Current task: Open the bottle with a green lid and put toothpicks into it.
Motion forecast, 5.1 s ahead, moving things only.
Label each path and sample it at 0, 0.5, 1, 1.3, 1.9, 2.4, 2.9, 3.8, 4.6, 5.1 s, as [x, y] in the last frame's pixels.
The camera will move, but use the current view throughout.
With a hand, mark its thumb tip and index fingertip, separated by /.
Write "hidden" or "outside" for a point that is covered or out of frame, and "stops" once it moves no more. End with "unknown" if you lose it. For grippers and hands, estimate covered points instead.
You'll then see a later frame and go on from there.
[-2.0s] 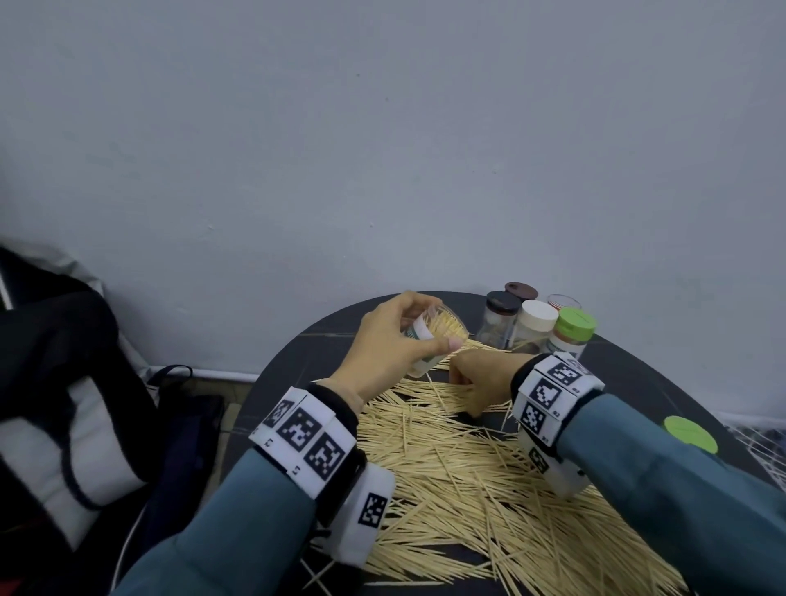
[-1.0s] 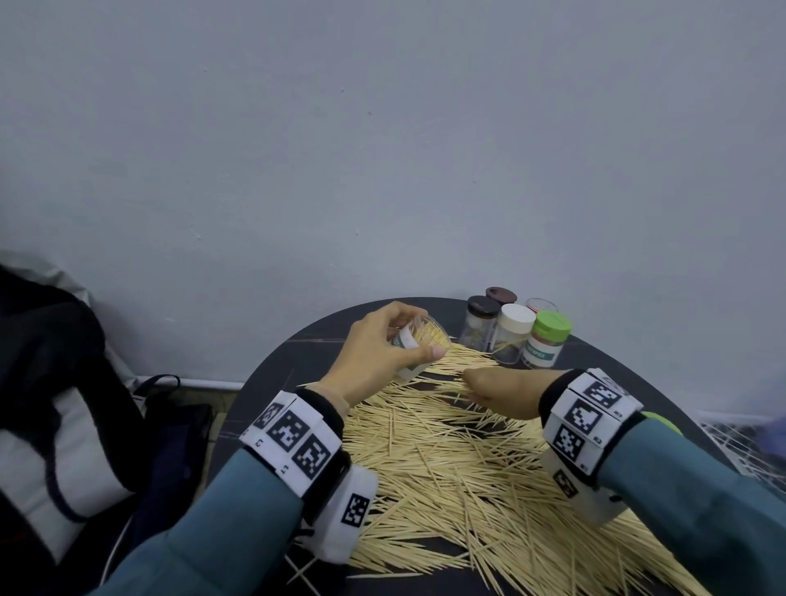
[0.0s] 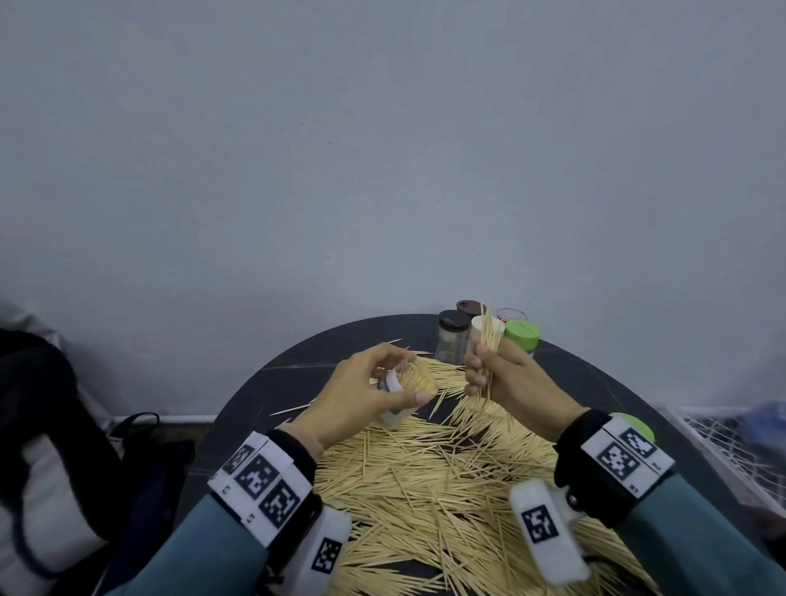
open clear toothpick bottle with white and teal label: [402, 392] [419, 407] [422, 403] [423, 403] [404, 385] [409, 389] [405, 384] [405, 385] [413, 389] [409, 385]
bunch of toothpicks: [486, 350] [462, 350] [443, 368] [444, 376] [419, 368] hidden hidden hidden hidden hidden
left hand: [431, 392]/[420, 352] [451, 409]/[442, 365] [446, 396]/[437, 356] [448, 396]/[438, 357] [432, 379]/[413, 345] [440, 402]/[431, 355] [434, 392]/[422, 350] [436, 393]/[424, 351] [441, 406]/[435, 359] [438, 393]/[427, 352]
right hand: [474, 340]/[468, 344] [457, 332]/[445, 336] [441, 347]/[416, 342] [453, 339]/[433, 361] [431, 378]/[432, 351] [428, 387]/[430, 378] [428, 380]/[429, 372] [431, 367]/[432, 361] [430, 381]/[426, 378] [462, 376]/[445, 361]

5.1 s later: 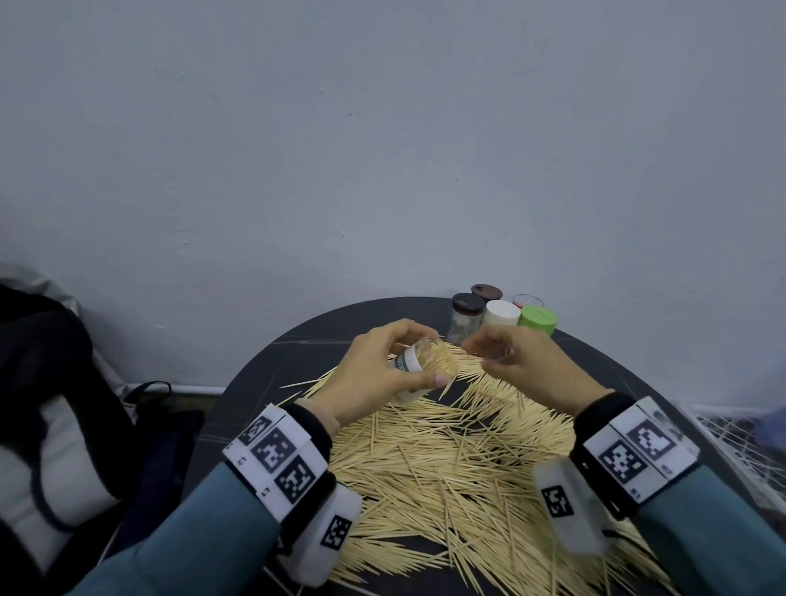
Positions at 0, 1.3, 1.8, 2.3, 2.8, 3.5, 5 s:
open clear toothpick bottle with white and teal label: [421, 364] [422, 364] [422, 362] [427, 373] [437, 382] [435, 385] [425, 377]
bunch of toothpicks: hidden hidden [472, 377] [495, 346] [486, 328] [458, 356] [436, 356]
right hand: [475, 359]/[458, 343] [477, 408]/[475, 397] [473, 383]/[477, 397] [480, 344]/[473, 348] [481, 312]/[463, 318] [466, 324]/[435, 334] [448, 338]/[431, 314]

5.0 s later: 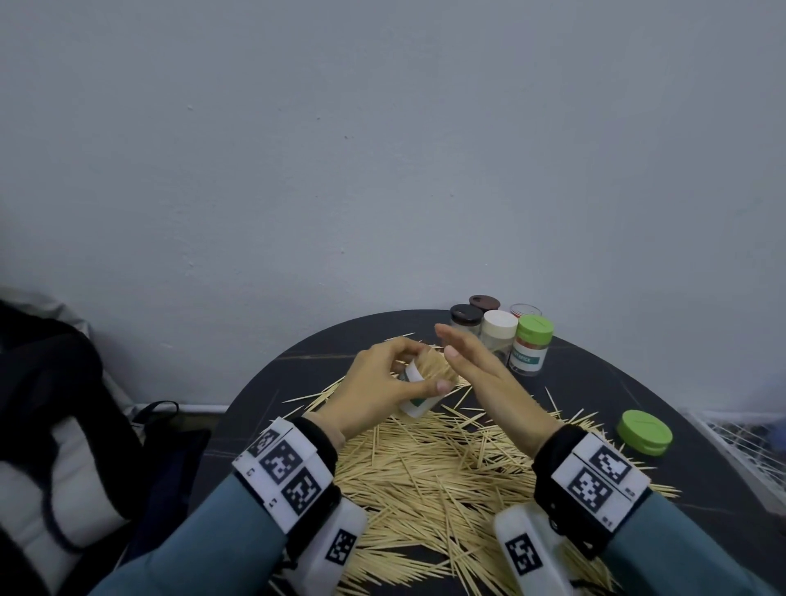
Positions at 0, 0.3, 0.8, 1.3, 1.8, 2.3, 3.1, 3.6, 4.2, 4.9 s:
open clear toothpick bottle with white and teal label: [422, 386] [413, 367] [417, 374] [414, 371] [420, 375] [419, 376] [376, 325] [380, 327] [385, 335] [389, 339]
left hand: [449, 380]/[433, 344] [443, 380]/[426, 338] [447, 391]/[435, 346] [443, 384]/[427, 342] [448, 391]/[437, 345] [450, 390]/[437, 345] [397, 324]/[380, 298] [400, 328]/[383, 300] [406, 337]/[389, 305] [412, 341]/[393, 307]
right hand: [444, 347]/[427, 324] [438, 366]/[438, 360] [439, 374]/[437, 369] [438, 375]/[440, 370] [438, 376]/[446, 370] [436, 375]/[441, 372] [415, 379]/[418, 340] [429, 387]/[424, 362] [437, 399]/[438, 387] [446, 363]/[444, 381]

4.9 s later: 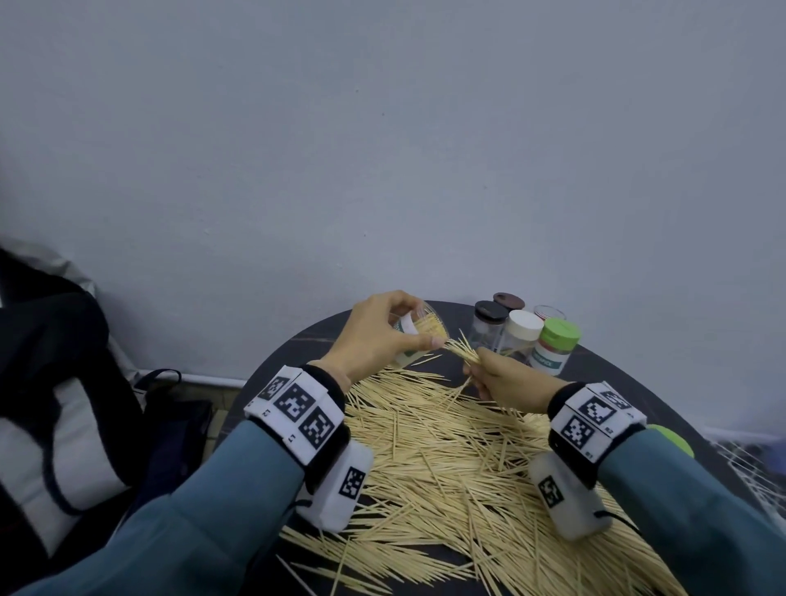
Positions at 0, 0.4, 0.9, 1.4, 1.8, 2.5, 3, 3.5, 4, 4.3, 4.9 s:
open clear toothpick bottle with white and teal label: [420, 332] [437, 350] [462, 388] [474, 390] [472, 387] [466, 390] [469, 394] [461, 379] [461, 380] [461, 379] [446, 368]
bunch of toothpicks: [469, 355] [509, 346] [557, 331] [521, 340] [502, 343] [490, 363] [491, 370] [475, 361] hidden hidden hidden
left hand: [446, 337]/[425, 299] [461, 355]/[447, 317] [493, 395]/[483, 359] [501, 381]/[486, 349] [496, 371]/[489, 343] [493, 377]/[480, 346] [497, 388]/[487, 351] [489, 375]/[474, 337] [487, 385]/[476, 343] [486, 391]/[476, 345] [480, 393]/[465, 344]
right hand: [471, 360]/[469, 379] [499, 331]/[490, 336] [555, 303]/[552, 302] [526, 322]/[509, 319] [499, 334]/[466, 331] [495, 337]/[468, 342] [512, 331]/[470, 341] [510, 330]/[473, 316] [480, 351]/[457, 337] [480, 348]/[460, 332] [462, 374]/[467, 374]

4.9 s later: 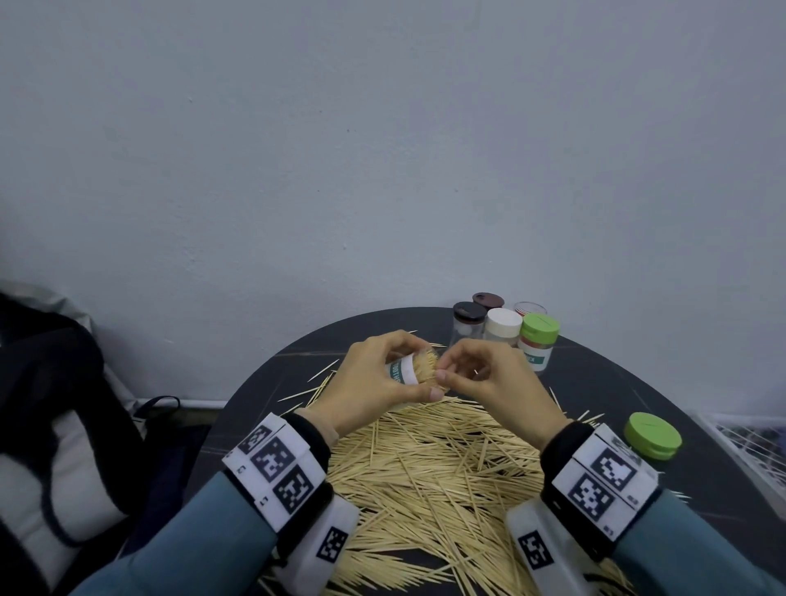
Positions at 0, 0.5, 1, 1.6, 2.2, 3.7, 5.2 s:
open clear toothpick bottle with white and teal label: [414, 370] [419, 377] [417, 376] [416, 376] [416, 368] [392, 346] [434, 393]
bunch of toothpicks: hidden hidden hidden hidden hidden [448, 377] [458, 345]
left hand: [447, 392]/[433, 345] [452, 398]/[440, 352] [446, 393]/[434, 350] [444, 385]/[432, 344] [441, 379]/[430, 339] [416, 347]/[400, 311] [459, 376]/[448, 347]
right hand: [430, 375]/[435, 374] [443, 361]/[446, 365] [442, 367]/[438, 368] [455, 377]/[452, 369] [430, 434]/[432, 390] [446, 384]/[437, 396] [448, 340]/[423, 337]

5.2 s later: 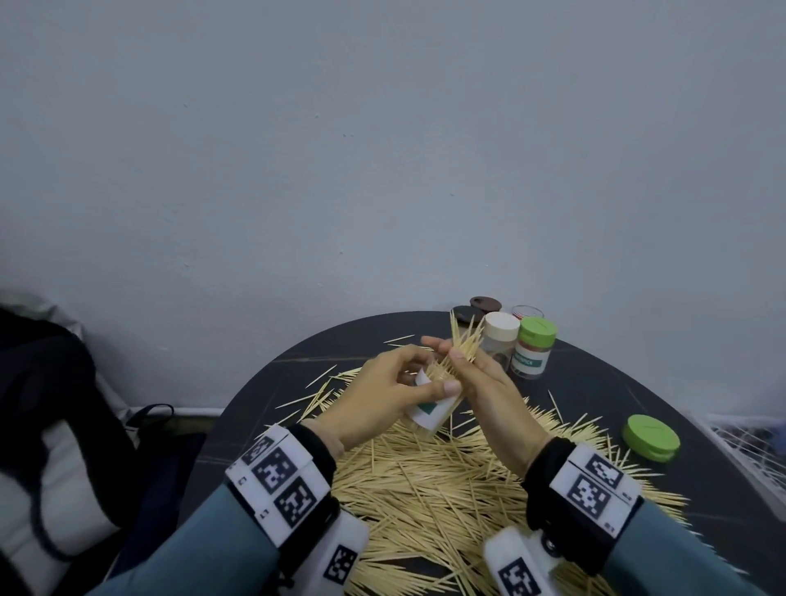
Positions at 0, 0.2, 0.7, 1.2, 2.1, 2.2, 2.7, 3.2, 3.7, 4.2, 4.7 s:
open clear toothpick bottle with white and teal label: [435, 398] [439, 404] [437, 406] [438, 401] [433, 392] [433, 393] [425, 387] stops
bunch of toothpicks: [458, 350] [463, 366] [466, 371] [453, 371] [444, 368] hidden hidden hidden hidden hidden hidden
left hand: [460, 381]/[447, 352] [463, 390]/[453, 363] [463, 394]/[455, 368] [460, 384]/[451, 357] [453, 383]/[445, 348] [454, 390]/[445, 350] [450, 395]/[437, 349] [450, 401]/[439, 357] [453, 400]/[442, 357] [454, 396]/[443, 353] [453, 394]/[442, 350]
right hand: [448, 345]/[422, 342] [474, 326]/[444, 341] [486, 321]/[461, 335] [465, 337]/[423, 336] [452, 347]/[430, 338] [454, 347]/[439, 332] [443, 367]/[449, 354] [440, 380]/[453, 368] [440, 376]/[442, 367] [466, 370]/[462, 366] [494, 464]/[472, 423]

